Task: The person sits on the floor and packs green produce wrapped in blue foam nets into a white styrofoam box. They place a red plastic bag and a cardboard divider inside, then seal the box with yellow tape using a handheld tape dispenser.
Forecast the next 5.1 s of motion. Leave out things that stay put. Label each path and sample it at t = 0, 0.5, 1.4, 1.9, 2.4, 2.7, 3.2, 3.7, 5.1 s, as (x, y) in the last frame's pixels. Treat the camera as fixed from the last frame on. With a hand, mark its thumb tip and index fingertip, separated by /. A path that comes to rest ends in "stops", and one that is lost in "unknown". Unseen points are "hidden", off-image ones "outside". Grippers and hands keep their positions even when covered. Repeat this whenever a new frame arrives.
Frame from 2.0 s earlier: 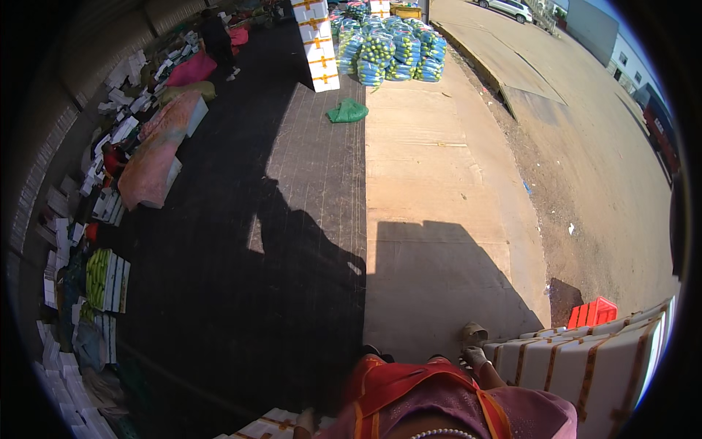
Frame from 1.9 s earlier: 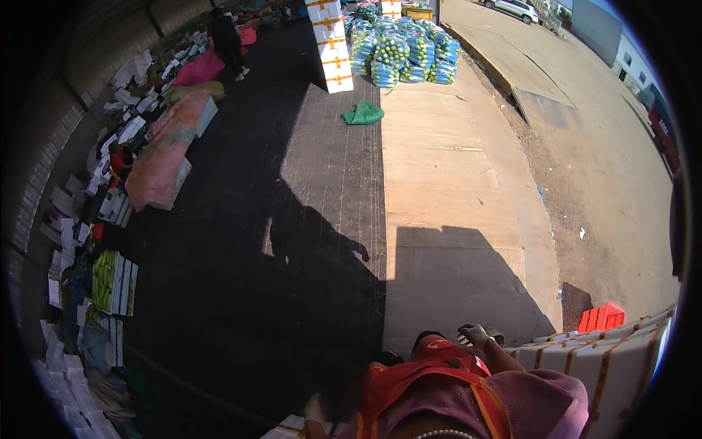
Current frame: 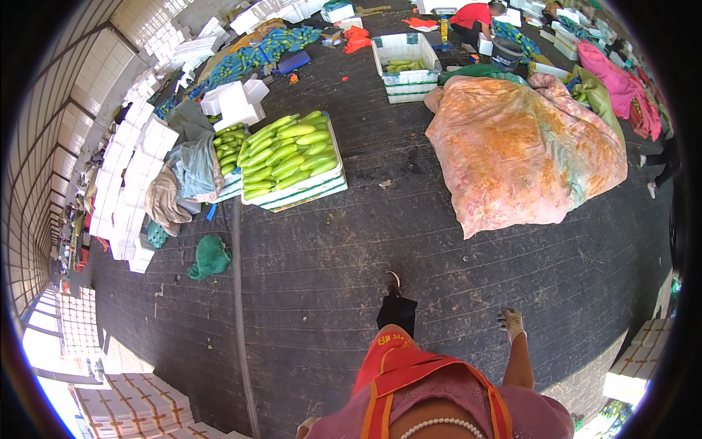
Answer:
white styrofoam box: (244, 114) (244, 114) (244, 114) (244, 114) (244, 114) (244, 114) (230, 123) (236, 126) (232, 99)
left hand: (318, 406)/(320, 409) (320, 137)/(322, 139) (288, 77)/(289, 81) (285, 98)/(288, 102) (238, 101)/(240, 104) (228, 107)/(230, 111) (214, 127)/(210, 133) (218, 135)/(217, 138) (216, 98)/(216, 105)
right hand: (501, 321)/(499, 321) (487, 236)/(487, 243) (395, 79)/(396, 82) (337, 38)/(338, 40) (274, 62)/(274, 65) (262, 78)/(263, 80) (257, 76)/(257, 77) (257, 78)/(257, 80) (317, 55)/(316, 56)

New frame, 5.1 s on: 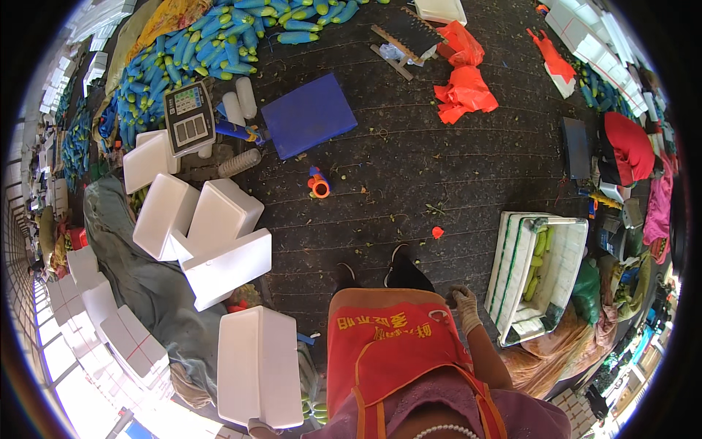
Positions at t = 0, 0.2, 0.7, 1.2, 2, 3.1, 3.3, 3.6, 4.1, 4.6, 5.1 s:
white styrofoam box: (259, 368) (280, 332) (312, 263) (335, 218) (335, 126) (308, 107) (308, 107) (308, 107) (323, 120) (332, 123) (333, 127)
blue platform scale: (305, 116) (305, 116) (305, 116) (305, 116) (305, 116) (270, 122) (275, 124) (287, 128) (282, 132) stops
frozen plastic bottle: (234, 110) (234, 110) (234, 110) (234, 110) (234, 110) (234, 110) (234, 110) (234, 110) (232, 110) (258, 93) (270, 72)
frozen plastic bottle: (246, 98) (246, 98) (246, 98) (246, 98) (246, 98) (246, 98) (246, 98) (246, 98) (246, 98) (270, 84) (293, 51)
left hand: (252, 407)/(255, 403) (263, 395)/(272, 391) (292, 338)/(291, 340) (378, 266)/(376, 285) (372, 112)/(387, 125) (225, 140)/(225, 156) (232, 149)/(233, 166) (259, 159)/(262, 173) (317, 128)/(314, 138) stops
right hand: (451, 290)/(447, 288) (458, 271)/(454, 270) (467, 132)/(466, 134) (411, 19)/(415, 23) (409, 10)/(407, 16) (304, 87)/(312, 97) (307, 92)/(318, 100) (307, 96)/(311, 100) (242, 119)/(234, 120) (256, 105)/(257, 102) (250, 171)/(230, 168)

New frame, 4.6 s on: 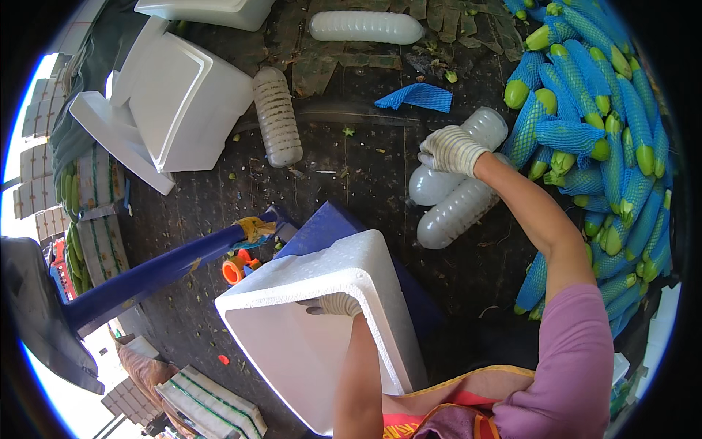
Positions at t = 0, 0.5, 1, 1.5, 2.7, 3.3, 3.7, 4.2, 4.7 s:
white styrofoam box: (324, 324) (318, 321) (332, 330) (332, 318) (323, 305) (291, 348) (340, 360) outside outside
frozen plastic bottle: (458, 156) (498, 192) (498, 192) (498, 192) (498, 192) hidden hidden hidden hidden
frozen plastic bottle: (461, 209) (516, 266) (516, 266) (516, 266) (516, 266) hidden hidden hidden hidden
dirty ribbed frozen bottle: (278, 116) (276, 100) (432, 184) stops
frozen plastic bottle: (366, 27) (366, 27) (344, 35) (375, 26) (505, 170) (508, 191) stops
empty blue foam net: (415, 98) (415, 98) (415, 98) (415, 98) (581, 277) (610, 311) (627, 335) (643, 364) outside
left hand: (334, 290)/(314, 285) (342, 284)/(318, 284) (346, 278)/(320, 286) (337, 247)/(304, 254) (335, 283)/(314, 270) (321, 369)/(320, 344) (460, 365)/(452, 355) outside outside
right hand: (421, 158)/(433, 155) (266, 141)/(281, 91) (394, 32)/(384, 13) (417, 57)/(420, 47) (555, 186)/(556, 202) (601, 272)/(598, 270) (600, 292)/(600, 283) unknown

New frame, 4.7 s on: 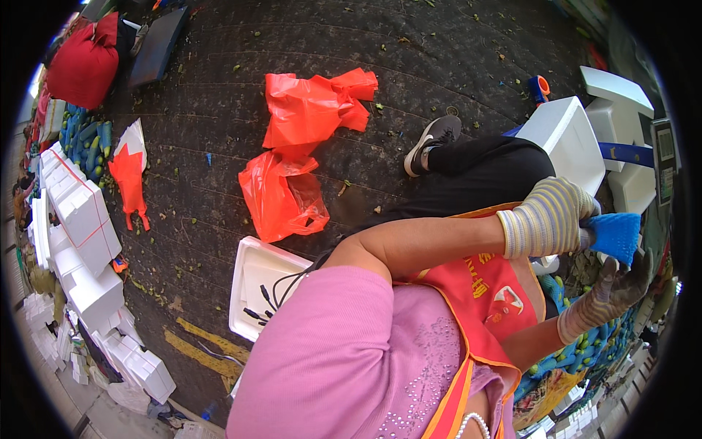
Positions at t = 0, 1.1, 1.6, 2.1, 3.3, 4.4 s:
empty blue foam net: (612, 236) (478, 208) (456, 237) (459, 257) (454, 285) (454, 285)
red plastic bag: (313, 106) (315, 102) (322, 107) (331, 135) (335, 149) (555, 268)
left hand: (586, 249)/(582, 228) (327, 115)/(294, 104) (304, 124)/(298, 124) (317, 157)/(296, 131) (316, 114)/(311, 111) (540, 191)/(539, 179)
right hand: (618, 255)/(634, 249) (472, 203)/(493, 168) (468, 212)/(476, 192) (475, 232)/(481, 216) (476, 240)/(477, 228) (567, 257)/(562, 235)

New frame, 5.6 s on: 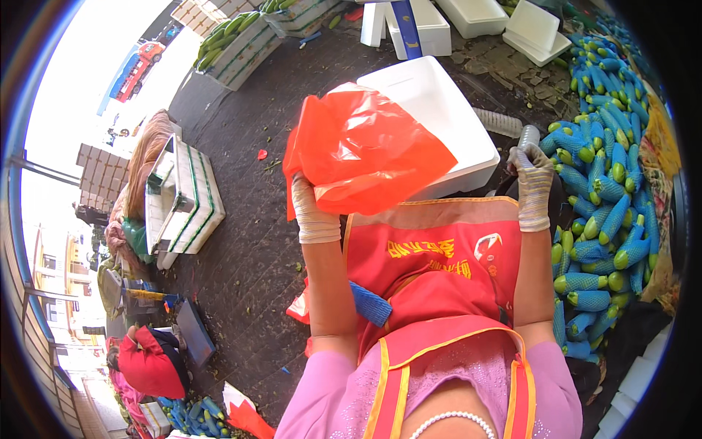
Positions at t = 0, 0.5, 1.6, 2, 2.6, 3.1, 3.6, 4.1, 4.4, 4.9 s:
frozen plastic bottle: (528, 140) (528, 140) (528, 140) (528, 140) (528, 140) (528, 140) (528, 140) (528, 140) (528, 140) (524, 159)
red plastic bag: (364, 151) (402, 166) (389, 171) (415, 188) (421, 205) (427, 207) (393, 187) (416, 109) (352, 122) (435, 131)
left hand: (306, 164)/(317, 151) (353, 163)/(365, 148) (320, 153)/(320, 142) (398, 163)/(383, 140) (419, 190)/(406, 159) (402, 183)/(403, 180) (340, 150)/(352, 151) (301, 109)/(301, 105) (289, 132)/(296, 132) (394, 74)/(389, 81)
right hand: (496, 150)/(502, 165) (450, 158)/(455, 164) (472, 139)/(480, 125) (409, 165)/(410, 173) (414, 174)/(415, 173) (426, 173)/(429, 176) (420, 175)/(433, 117) (502, 101)/(504, 87) (536, 149)/(546, 148) (517, 154)/(520, 158)

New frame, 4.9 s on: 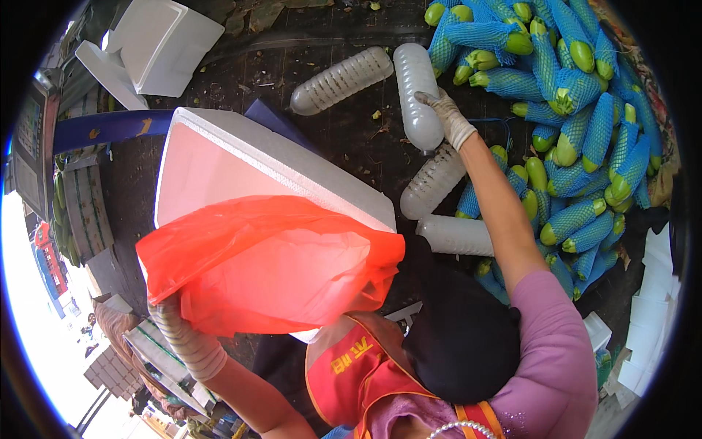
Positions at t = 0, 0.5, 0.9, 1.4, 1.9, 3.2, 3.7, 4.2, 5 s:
white styrofoam box: (274, 198) (274, 198) (274, 198) (274, 198) (274, 198) (263, 221) (283, 235) (290, 229) (291, 218)
blue platform scale: (274, 123) (274, 123) (274, 123) (274, 123) (274, 123) (275, 140) (314, 149) stops
frozen plastic bottle: (457, 235) (457, 235) (457, 235) (457, 235) (456, 231) (356, 66) stops
frozen plastic bottle: (418, 97) (366, 195) (364, 146) (261, 280) (251, 208) hidden hidden hidden hidden
red plastic bag: (274, 263) (195, 142) (339, 172) (249, 247) (240, 200) (209, 210) (233, 214) (273, 217) (282, 224)
green zucchini in blue net: (478, 187) (478, 187) (478, 187) (478, 187) (478, 187) (478, 187) (478, 187) (458, 164) (246, 197)
left hand: (159, 302)/(166, 272) (94, 84)/(92, 85) (362, 364)/(345, 354) (218, 322)/(243, 268) (234, 180)/(217, 176) (236, 192)/(248, 184) (266, 201)/(270, 197) (298, 199)/(282, 189) (254, 188)/(236, 182)
right hand: (403, 99)/(409, 91) (467, 225)/(380, 164) (308, 195)/(313, 128) (271, 340)/(228, 272) (454, 251)/(442, 212) (300, 159)/(303, 175) (367, 191)/(371, 181) (440, 153)/(472, 134) (548, 102)/(556, 82)

